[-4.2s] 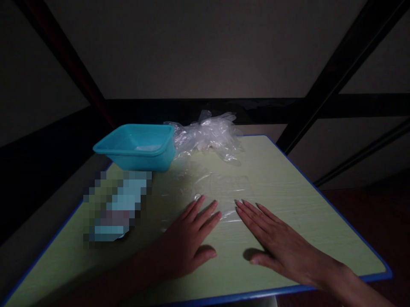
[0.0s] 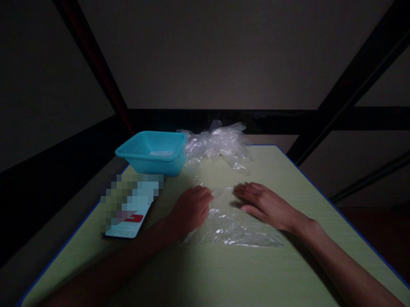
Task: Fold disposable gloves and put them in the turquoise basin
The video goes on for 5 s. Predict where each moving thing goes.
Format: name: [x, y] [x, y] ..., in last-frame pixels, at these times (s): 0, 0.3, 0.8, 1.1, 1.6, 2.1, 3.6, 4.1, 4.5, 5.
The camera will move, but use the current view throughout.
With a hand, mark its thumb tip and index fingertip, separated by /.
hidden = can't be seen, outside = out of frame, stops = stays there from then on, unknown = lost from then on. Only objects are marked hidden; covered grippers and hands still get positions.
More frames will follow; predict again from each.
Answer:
clear disposable plastic glove: [223, 216] [222, 216] [223, 216] [222, 216] [224, 215] [223, 215] [235, 238] stops
left hand: [204, 202]/[211, 205] [201, 205]/[208, 209] [213, 210]/[221, 206] [215, 210]/[218, 211] [206, 204]/[214, 199] [197, 199]/[207, 188] [200, 231]/[212, 230] [199, 238]/[211, 231] [202, 252]/[213, 233] outside/[239, 271]
right hand: [239, 210]/[232, 197] [234, 214]/[225, 190] [231, 220]/[221, 195] [228, 221]/[219, 194] [243, 208]/[232, 189] [255, 215]/[242, 199] outside/[207, 277] outside/[213, 281] [242, 306]/[231, 271] [251, 221]/[245, 212]

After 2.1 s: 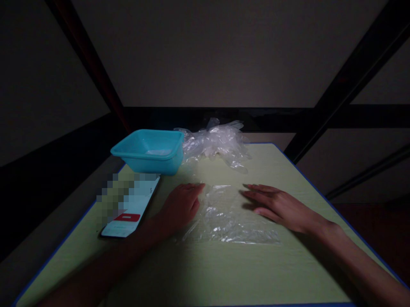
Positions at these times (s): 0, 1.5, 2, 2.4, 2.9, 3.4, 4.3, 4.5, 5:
clear disposable plastic glove: [220, 212] [233, 235] [228, 236] [228, 234] [229, 236] [227, 225] [217, 223] [216, 227] [220, 233]
left hand: [195, 198]/[205, 187] [198, 228]/[210, 227] [197, 236]/[209, 229] [200, 250]/[211, 231] outside/[236, 267] outside/[243, 287] [193, 267]/[221, 246] [201, 304]/[230, 281] [200, 248]/[205, 242]
right hand: [252, 212]/[240, 197] outside/[205, 274] [219, 306]/[211, 278] [239, 301]/[229, 267] [249, 218]/[242, 209] [246, 193]/[239, 193] [243, 264]/[218, 233] [240, 266]/[219, 243] [244, 275]/[226, 250]

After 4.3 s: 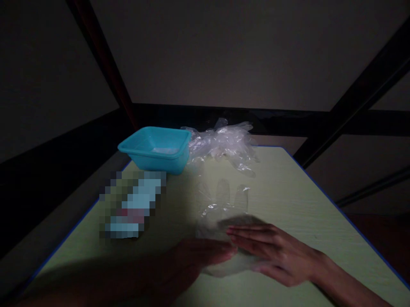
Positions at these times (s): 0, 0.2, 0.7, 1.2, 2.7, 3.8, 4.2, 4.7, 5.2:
clear disposable plastic glove: [224, 229] [222, 233] [226, 239] [228, 238] [228, 219] [227, 217] [228, 217] [226, 213] [227, 213]
left hand: [199, 275]/[229, 255] outside/[238, 294] [205, 253]/[210, 247] [206, 254]/[210, 253] [209, 211]/[203, 224] [215, 206]/[203, 218] [214, 207]/[203, 209] [208, 226]/[204, 206] [210, 229]/[209, 213]
right hand: [251, 275]/[225, 239] [248, 277]/[225, 250] [252, 287]/[233, 258] [271, 266]/[249, 248] [246, 212]/[255, 229] [249, 214]/[247, 209] [246, 210]/[249, 205] [244, 215]/[246, 204] [245, 216]/[245, 204]

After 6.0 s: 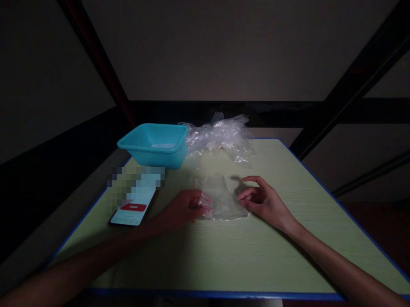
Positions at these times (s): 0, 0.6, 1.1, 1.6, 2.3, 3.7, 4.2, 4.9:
clear disposable plastic glove: [222, 199] [223, 223] [221, 229] [219, 227] [223, 230] [220, 225] [222, 227] [226, 230]
left hand: [210, 211]/[210, 208] [189, 239]/[216, 230] [183, 236]/[199, 232] [187, 230]/[203, 231] [194, 228]/[211, 218] [188, 258]/[207, 226] [202, 238]/[210, 234] [201, 240]/[209, 235]
right hand: [241, 202]/[243, 183] [256, 211]/[255, 211] [216, 260]/[201, 227] [237, 293]/[217, 248] [238, 298]/[220, 279] [247, 272]/[229, 263] [250, 282]/[237, 261] [258, 249]/[241, 235]

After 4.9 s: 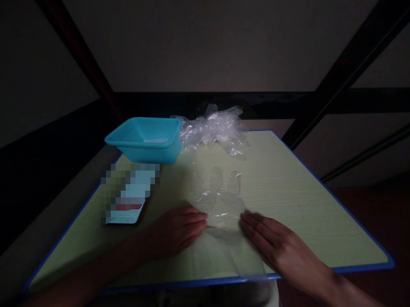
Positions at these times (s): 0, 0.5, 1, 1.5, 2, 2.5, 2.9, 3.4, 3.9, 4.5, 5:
clear disposable plastic glove: [224, 221] [224, 220] [224, 204] [219, 194] stops
left hand: [201, 233]/[208, 227] [204, 225]/[209, 227] [208, 210]/[199, 224] [209, 201]/[203, 208] [206, 199]/[203, 207] [200, 197]/[198, 188] [197, 201]/[198, 181] [193, 200]/[199, 184] [192, 204]/[194, 184] [196, 195]/[192, 181] [197, 211]/[203, 212]
right hand: [256, 236]/[239, 225] [256, 231]/[238, 225] [247, 216]/[251, 229] [240, 199]/[245, 210] [238, 199]/[244, 208] [240, 199]/[240, 189] [242, 196]/[238, 184] [242, 197]/[236, 192] [236, 200]/[230, 196] [233, 204]/[227, 200] [229, 213]/[220, 200]

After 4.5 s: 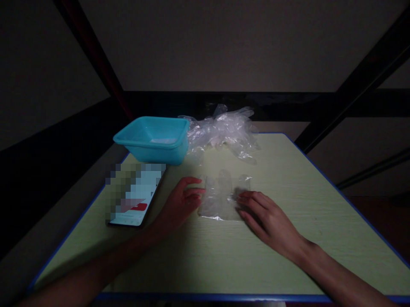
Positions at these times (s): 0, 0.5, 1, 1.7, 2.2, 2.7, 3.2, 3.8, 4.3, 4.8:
clear disposable plastic glove: [225, 198] [226, 199] [224, 199] [226, 197] [226, 199] [227, 200] [228, 203] [229, 201] [225, 196] [252, 207]
left hand: [203, 200]/[198, 184] [203, 217]/[210, 219] [219, 242]/[227, 204] [221, 257]/[230, 214] [226, 202]/[223, 180] [226, 204]/[223, 181] [224, 203]/[222, 179] [212, 228]/[215, 224] [211, 225]/[216, 222] [211, 210]/[213, 218]
right hand: [242, 211]/[235, 206] [238, 221]/[227, 206] [233, 238]/[223, 201] [239, 239]/[232, 197] [226, 195]/[221, 177] [225, 196]/[221, 177] [225, 193]/[220, 175] [254, 226]/[249, 227] [255, 209]/[248, 214] [291, 190]/[291, 190]

